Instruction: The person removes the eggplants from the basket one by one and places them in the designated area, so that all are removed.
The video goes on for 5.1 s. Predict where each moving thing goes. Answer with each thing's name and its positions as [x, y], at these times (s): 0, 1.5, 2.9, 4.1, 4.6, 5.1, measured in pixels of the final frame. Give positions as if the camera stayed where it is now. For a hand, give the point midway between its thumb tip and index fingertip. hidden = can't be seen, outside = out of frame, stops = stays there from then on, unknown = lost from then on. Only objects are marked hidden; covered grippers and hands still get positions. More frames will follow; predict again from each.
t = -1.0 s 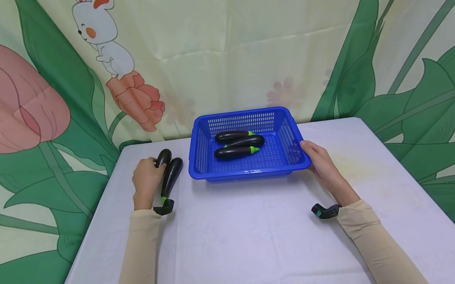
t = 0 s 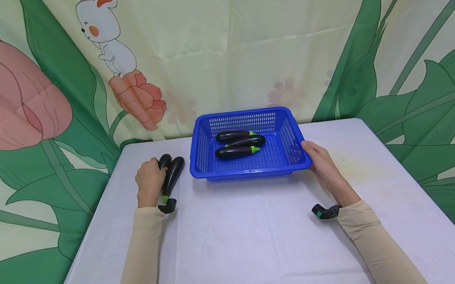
dark purple eggplant: [236, 151] [236, 151] [238, 152] [240, 156] [241, 157] [247, 145]
left hand: [162, 169] [174, 152] [238, 150] [238, 156] [240, 157] [244, 146]

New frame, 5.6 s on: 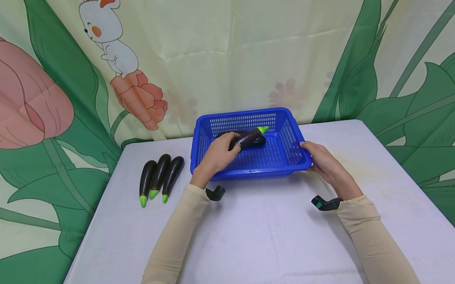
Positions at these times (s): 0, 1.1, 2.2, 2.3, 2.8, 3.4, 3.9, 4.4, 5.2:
dark purple eggplant: [246, 140] [197, 138] [144, 149] [141, 152] [132, 165] [133, 173] [137, 175] stops
left hand: [242, 141] [192, 140] [138, 154] [136, 155] [127, 168] [128, 177] [131, 179] [130, 180] [126, 177]

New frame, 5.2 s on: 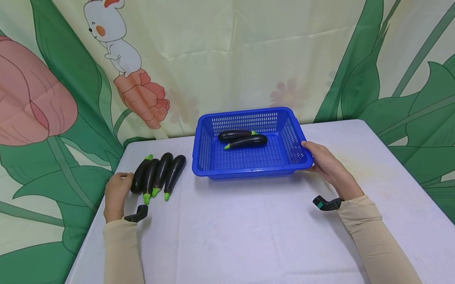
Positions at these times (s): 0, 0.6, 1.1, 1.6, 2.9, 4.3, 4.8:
left hand: [129, 175] [134, 160] [163, 145] [189, 127] [241, 121] [238, 136] [236, 135]

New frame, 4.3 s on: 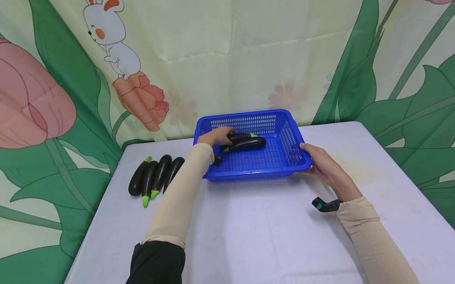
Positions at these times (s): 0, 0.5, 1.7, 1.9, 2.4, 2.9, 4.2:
dark purple eggplant: [236, 136] [236, 137] [210, 126] [198, 130] [180, 141] [183, 151] [190, 172]
left hand: [237, 138] [234, 137] [210, 129] [198, 133] [179, 144] [182, 155] [190, 174]

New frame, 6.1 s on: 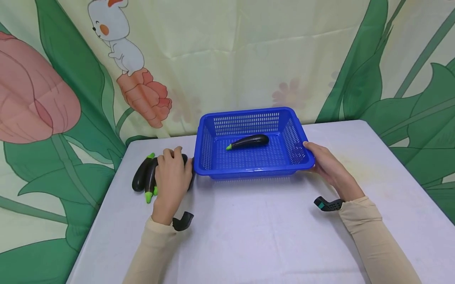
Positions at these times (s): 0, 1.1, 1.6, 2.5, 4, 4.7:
dark purple eggplant: [250, 140] [250, 140] [250, 140] [250, 140] [251, 140] [251, 131]
left hand: [187, 154] [230, 130] [248, 128] [268, 126] [256, 140] [257, 130]

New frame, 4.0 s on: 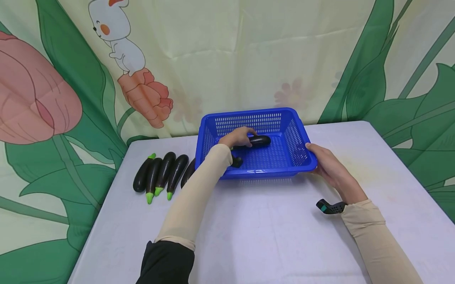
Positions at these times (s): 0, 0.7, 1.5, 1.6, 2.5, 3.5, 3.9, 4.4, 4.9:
dark purple eggplant: [252, 141] [253, 132] [244, 118] [242, 117] [197, 137] [162, 145] [138, 152] [127, 165] [127, 173]
left hand: [258, 141] [259, 130] [248, 113] [244, 113] [198, 131] [161, 139] [136, 149] [126, 162] [125, 172]

